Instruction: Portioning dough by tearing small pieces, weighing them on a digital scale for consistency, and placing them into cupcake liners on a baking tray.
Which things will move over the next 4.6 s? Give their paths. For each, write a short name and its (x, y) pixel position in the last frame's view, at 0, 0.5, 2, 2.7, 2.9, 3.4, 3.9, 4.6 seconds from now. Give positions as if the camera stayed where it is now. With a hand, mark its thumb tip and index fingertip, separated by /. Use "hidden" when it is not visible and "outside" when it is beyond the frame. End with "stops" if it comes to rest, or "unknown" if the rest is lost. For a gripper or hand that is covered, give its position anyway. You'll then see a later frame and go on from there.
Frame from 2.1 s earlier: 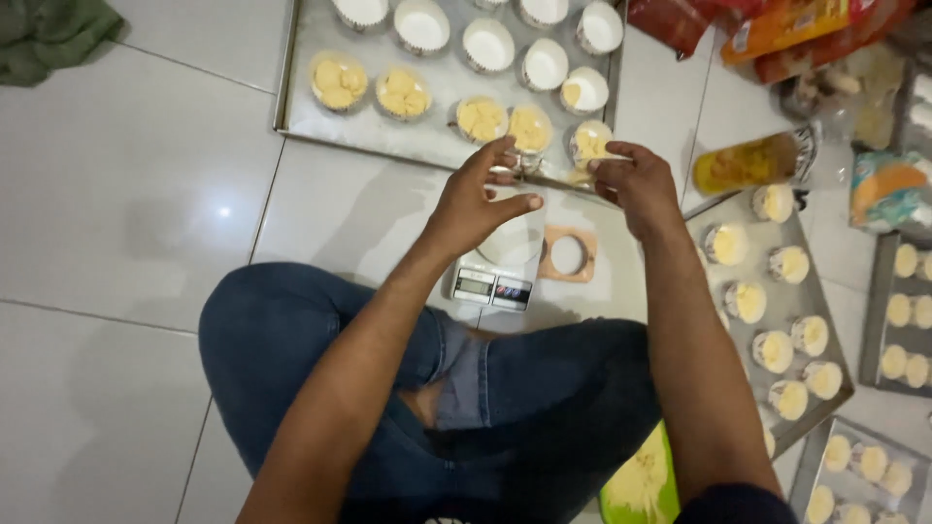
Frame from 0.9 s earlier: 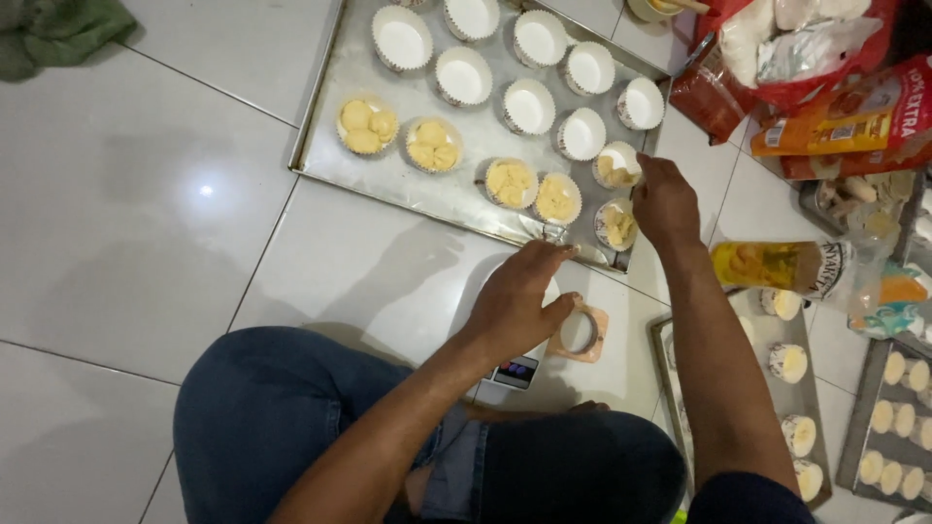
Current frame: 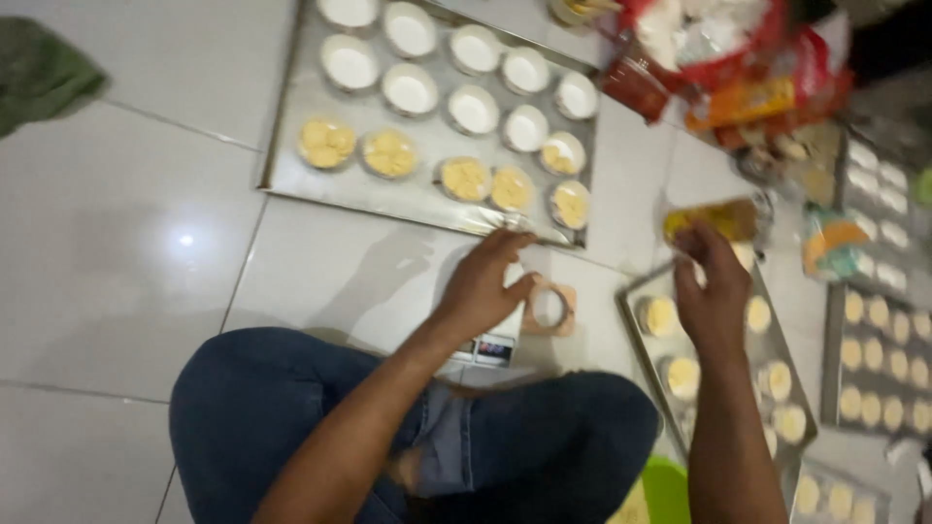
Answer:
small dough piece: hidden hidden outside outside outside (822, 503) (535, 269) (516, 272)
left hand: (529, 282)/(536, 240) (721, 499)/(751, 472) outside/(682, 515) (658, 513)/(655, 512) (664, 521)/(655, 516) outside/(712, 501) (516, 286)/(529, 253) (489, 271)/(497, 260)
right hand: (683, 261)/(695, 223) (654, 513)/(670, 484) outside outside/(684, 521) outside outside/(845, 513) (542, 291)/(540, 254) (565, 263)/(560, 237)

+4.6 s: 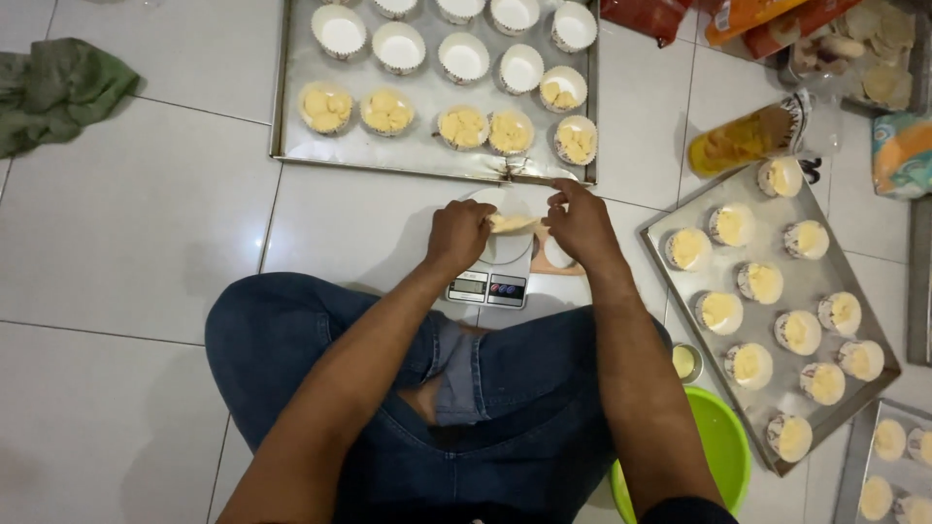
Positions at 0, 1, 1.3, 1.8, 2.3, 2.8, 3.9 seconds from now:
small dough piece: (510, 223) (498, 230) (498, 230) (498, 230) (487, 227) (506, 182) (549, 61)
left hand: (486, 225)/(494, 215) (489, 199)/(473, 157) (489, 200)/(476, 162) (484, 210)/(477, 191) (453, 279)/(457, 276) (455, 268)/(457, 267) (461, 257)/(458, 262)
right hand: (556, 209)/(552, 186) (552, 194)/(543, 160) (545, 192)/(538, 167) (527, 222)/(518, 211) (495, 238)/(497, 217) (523, 188)/(528, 180) (569, 54)/(568, 56)

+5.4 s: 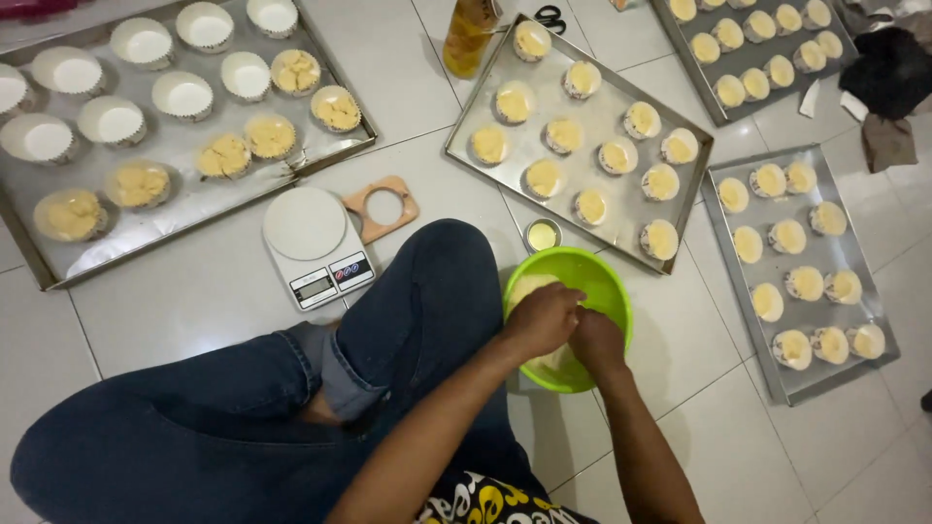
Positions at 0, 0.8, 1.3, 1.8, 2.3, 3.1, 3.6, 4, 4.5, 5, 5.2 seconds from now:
small dough piece: hidden (577, 327) (606, 335) (684, 329) (543, 231) (265, 196) (285, 212) (279, 216) (276, 208) (236, 222) (236, 222)
left hand: (573, 318)/(582, 299) (575, 335)/(565, 320) (571, 342)/(576, 340) (571, 347)/(571, 340) (504, 271)/(517, 249) (293, 209)/(292, 198) (303, 228)/(293, 208) (307, 228)/(292, 209) (264, 222)/(249, 200) (243, 209)/(233, 191) (232, 209)/(219, 191)
right hand: (571, 330)/(578, 317) (576, 341)/(577, 318) (608, 336)/(608, 327) (696, 336)/(696, 325) (589, 265)/(566, 232) (319, 178)/(311, 152) (321, 179)/(291, 159) (308, 212)/(291, 193) (316, 205)/(302, 192) (351, 150)/(335, 123) (528, 176)/(523, 162)

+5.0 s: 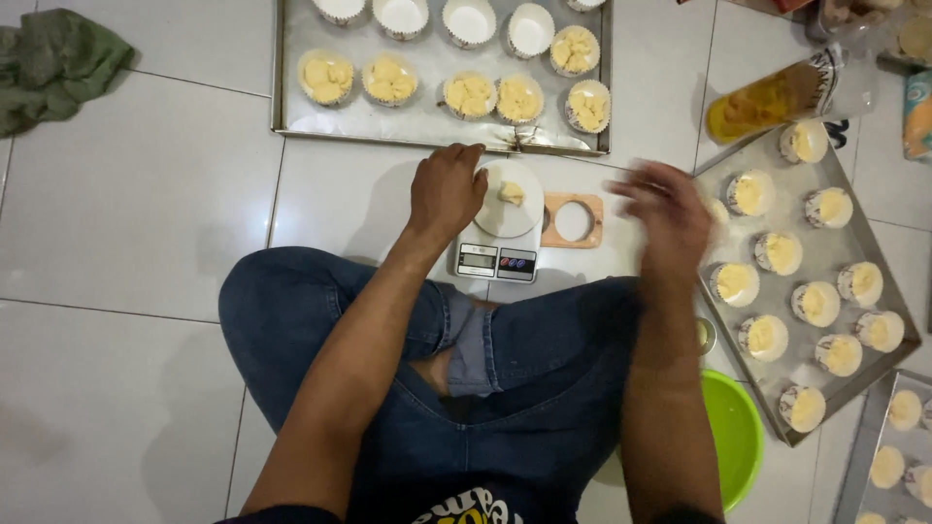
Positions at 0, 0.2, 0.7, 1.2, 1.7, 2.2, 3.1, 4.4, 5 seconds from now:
small dough piece: hidden hidden hidden (706, 521) (771, 397) (513, 190) (504, 194) hidden hidden
left hand: (479, 173)/(480, 151) (479, 173)/(478, 150) (694, 459)/(718, 438) (681, 516)/(674, 511) (710, 464)/(739, 415) (506, 195)/(509, 187) (492, 198)/(502, 183) (476, 173)/(472, 138) (481, 173)/(478, 144)
right hand: (641, 198)/(647, 166) (794, 329)/(802, 315) (672, 449)/(680, 454) (723, 523)/(711, 515) (806, 453)/(806, 396) (508, 202)/(532, 138) (540, 201)/(526, 187) (554, 201)/(538, 180) (546, 193)/(543, 178)

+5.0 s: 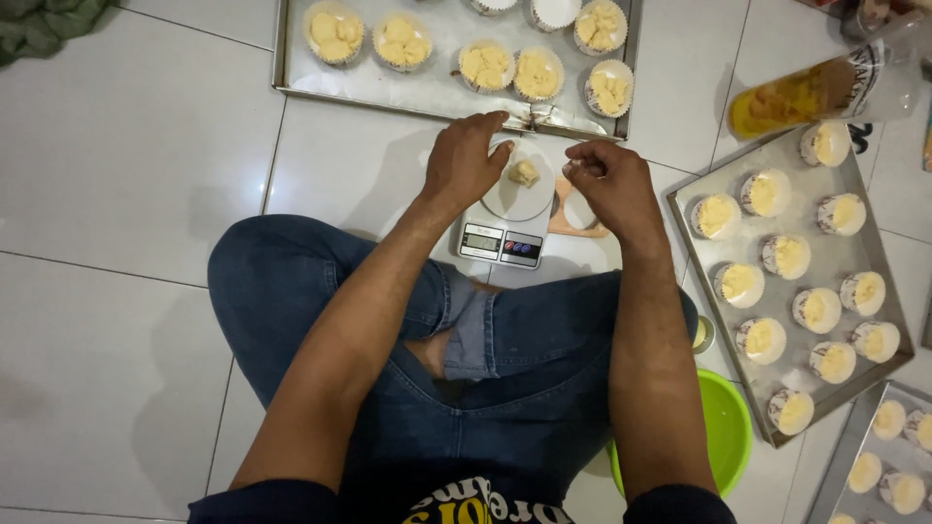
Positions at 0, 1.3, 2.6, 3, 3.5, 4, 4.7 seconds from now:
small dough piece: (524, 173) (524, 173) hidden (534, 139) (598, 29) outside outside
white paper cupcake liner: (555, 9) (555, 9) (555, 9) (555, 9) (555, 9) outside outside
left hand: (506, 149)/(505, 119) (523, 175)/(529, 150) (479, 200)/(478, 198) (476, 203)/(476, 203) (480, 194)/(479, 199) (489, 180)/(483, 189) (495, 195)/(489, 202)
right hand: (572, 174)/(570, 158) (670, 423)/(731, 407) (528, 157)/(521, 115) (536, 142)/(540, 102) (592, 32)/outside outside outside

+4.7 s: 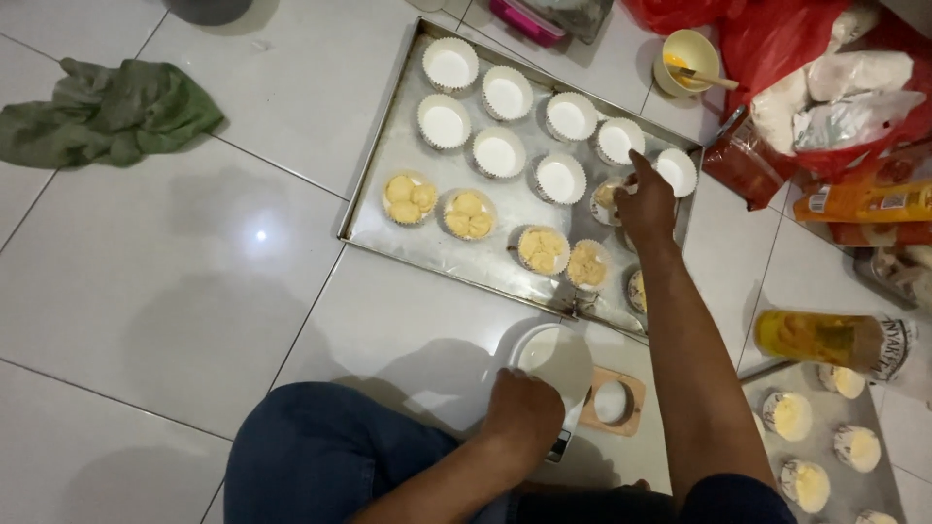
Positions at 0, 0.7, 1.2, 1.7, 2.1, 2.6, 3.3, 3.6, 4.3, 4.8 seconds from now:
white paper cupcake liner: (609, 202) (608, 199) (609, 195) (610, 191) (605, 191) (609, 224) stops
left hand: (537, 413)/(528, 418) (541, 417)/(530, 421) (542, 412)/(531, 416) (539, 421)/(529, 420) (543, 412)/(535, 416) (600, 453)/(617, 437) outside outside outside outside
right hand: (622, 194)/(634, 153) (641, 190)/(651, 150) (644, 187)/(642, 164) (596, 215)/(598, 205) (595, 214)/(593, 206) (838, 491)/(860, 474) outside outside outside outside

